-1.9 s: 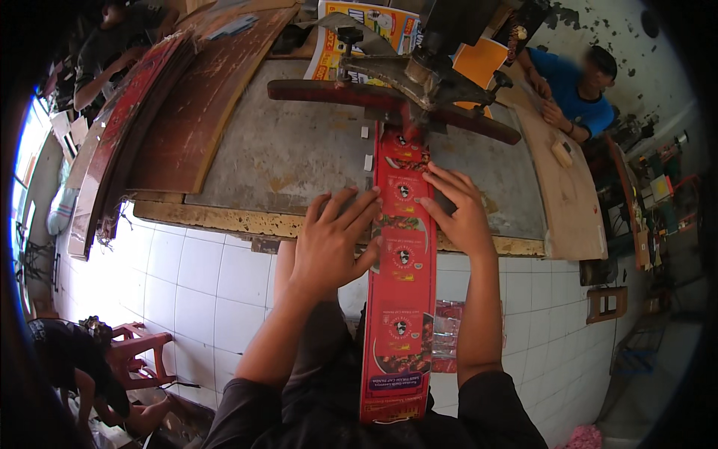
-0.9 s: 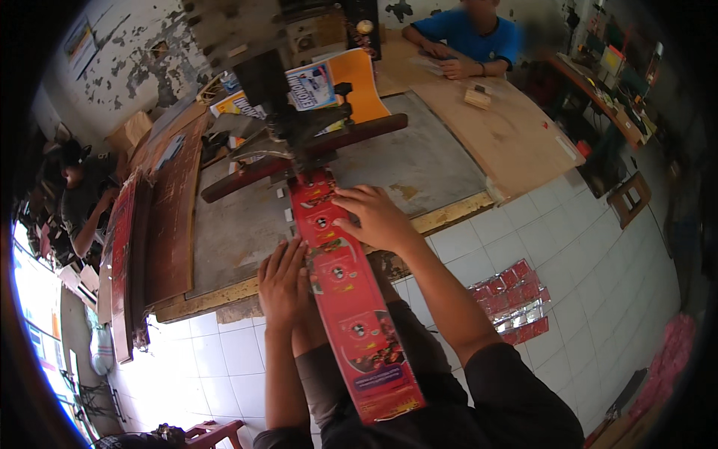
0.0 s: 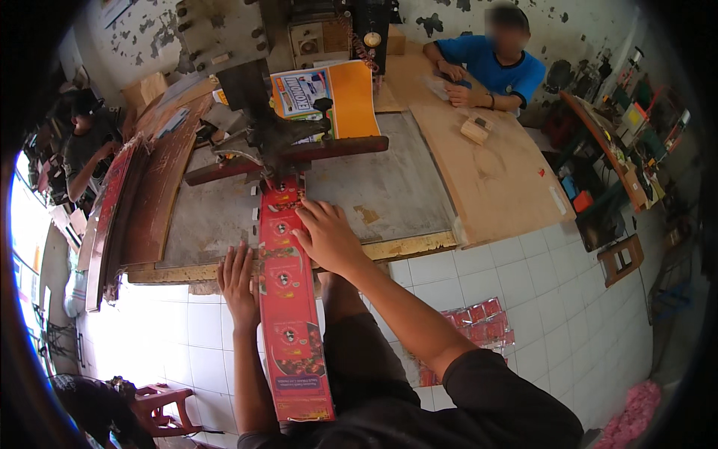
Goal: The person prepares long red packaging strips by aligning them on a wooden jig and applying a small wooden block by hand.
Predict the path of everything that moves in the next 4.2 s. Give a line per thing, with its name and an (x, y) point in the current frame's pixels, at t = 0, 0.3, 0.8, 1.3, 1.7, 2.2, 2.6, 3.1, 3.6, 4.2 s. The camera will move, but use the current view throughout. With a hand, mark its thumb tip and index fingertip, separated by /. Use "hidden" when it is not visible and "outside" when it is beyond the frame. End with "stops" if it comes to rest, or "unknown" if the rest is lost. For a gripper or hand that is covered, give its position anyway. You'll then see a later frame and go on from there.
small wooden block: (476, 130) (476, 130) (476, 130) (476, 130) (476, 130) (476, 130) (475, 137) (459, 159) (285, 261) (272, 205)
left hand: (254, 272)/(249, 249) (267, 275)/(249, 249) (269, 283)/(264, 258) (271, 286)/(265, 261) (272, 288)/(255, 261) (275, 291)/(262, 264) (270, 289)/(260, 265) (274, 278)/(278, 256) (280, 272)/(278, 248) (279, 271)/(278, 250)
right hand: (297, 231)/(301, 209) (296, 232)/(300, 208) (304, 226)/(308, 206) (306, 225)/(311, 208) (346, 200)/(351, 193) (466, 150)/(481, 128) (472, 148)/(482, 130) (466, 168)/(466, 153) (331, 284)/(316, 259) (289, 216)/(280, 198)

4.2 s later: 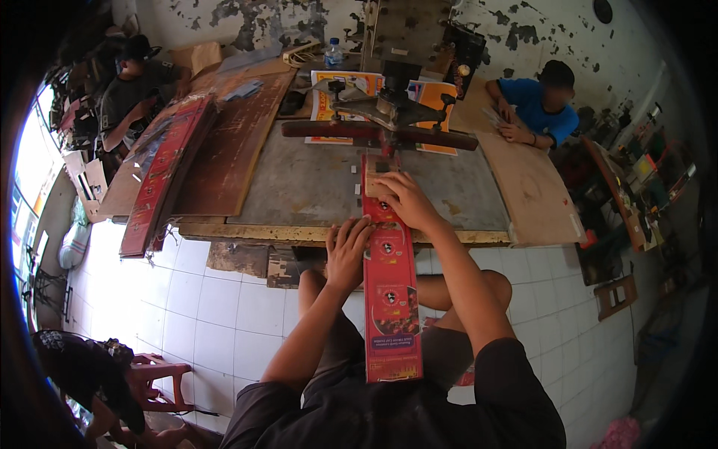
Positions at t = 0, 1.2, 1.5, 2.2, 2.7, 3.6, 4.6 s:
right hand: (383, 198)/(378, 181) (384, 197)/(386, 180) (385, 196)/(386, 180) (410, 181)/(412, 170) (410, 190)/(405, 176) stops

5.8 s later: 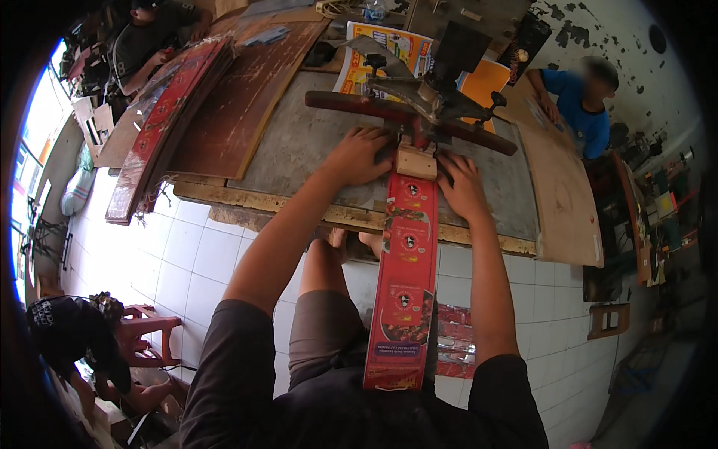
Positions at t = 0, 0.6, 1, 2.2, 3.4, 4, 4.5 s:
left hand: (388, 163)/(391, 135) (387, 162)/(392, 134) (389, 163)/(391, 135) (389, 165)/(389, 140) (391, 166)/(392, 141) (387, 166)/(391, 139) (383, 182)/(388, 155)

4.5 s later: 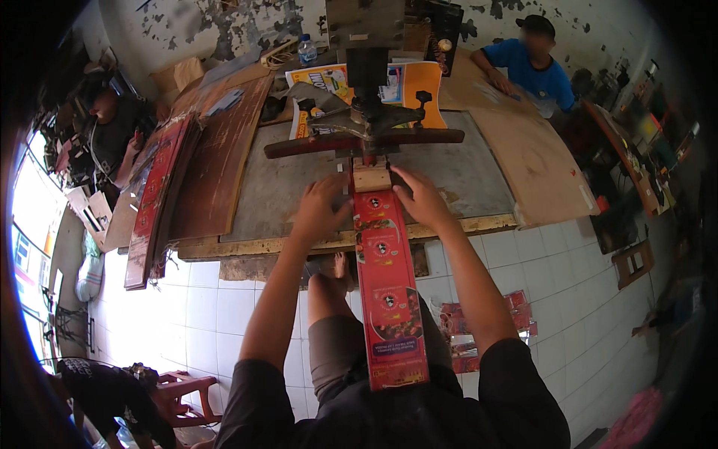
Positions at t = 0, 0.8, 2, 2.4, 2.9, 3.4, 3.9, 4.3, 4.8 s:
small wooden block: (372, 178) (477, 178) (526, 142) stops
left hand: (349, 204)/(347, 179) (291, 271)/(271, 247) (291, 258)/(265, 250) stops
right hand: (396, 188)/(394, 169) (480, 205)/(490, 185) (528, 159)/(536, 148) (528, 162)/(533, 151) (523, 159)/(525, 153) stops

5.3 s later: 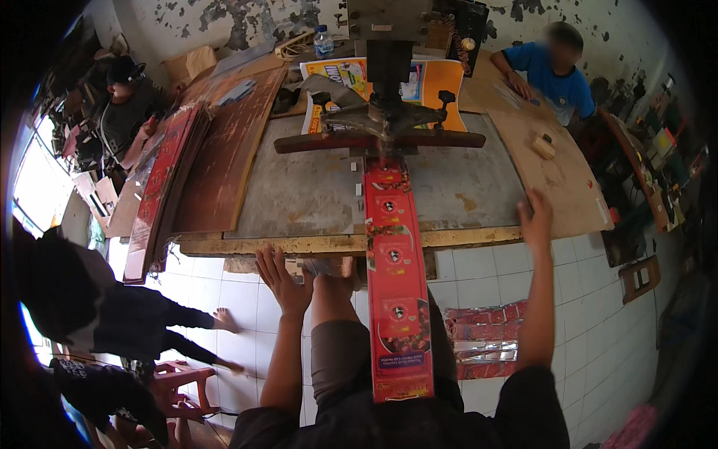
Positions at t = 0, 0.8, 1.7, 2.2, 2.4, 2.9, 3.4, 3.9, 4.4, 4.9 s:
long red printed packaging strip: (394, 256) (396, 258) (390, 208) stops
left hand: (301, 267)/(276, 248) (373, 341)/(359, 301) (368, 251)/(365, 224) (371, 256)/(370, 228) stops
right hand: (522, 203)/(529, 192) (425, 324)/(434, 292) (434, 248)/(439, 230) (414, 238)/(414, 215) stops

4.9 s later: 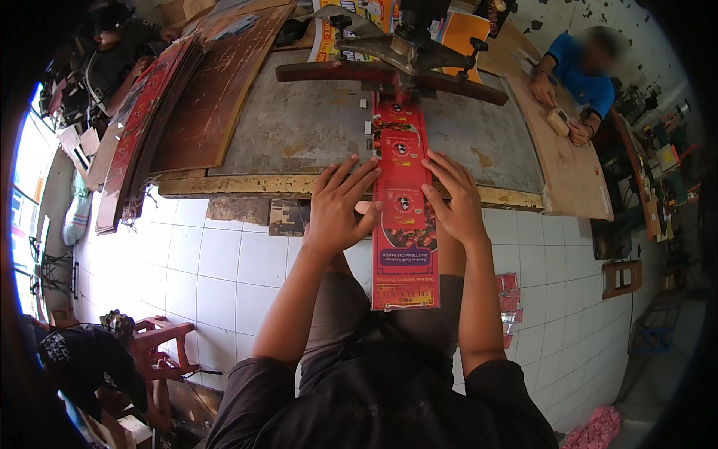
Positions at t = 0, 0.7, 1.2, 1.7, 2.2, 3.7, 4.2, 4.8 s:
right hand: (424, 187)/(425, 162) (424, 187)/(427, 162) (424, 186)/(426, 162) (425, 181)/(426, 161) (429, 197)/(434, 174) (422, 210)/(427, 189) (412, 209)/(423, 190) unknown

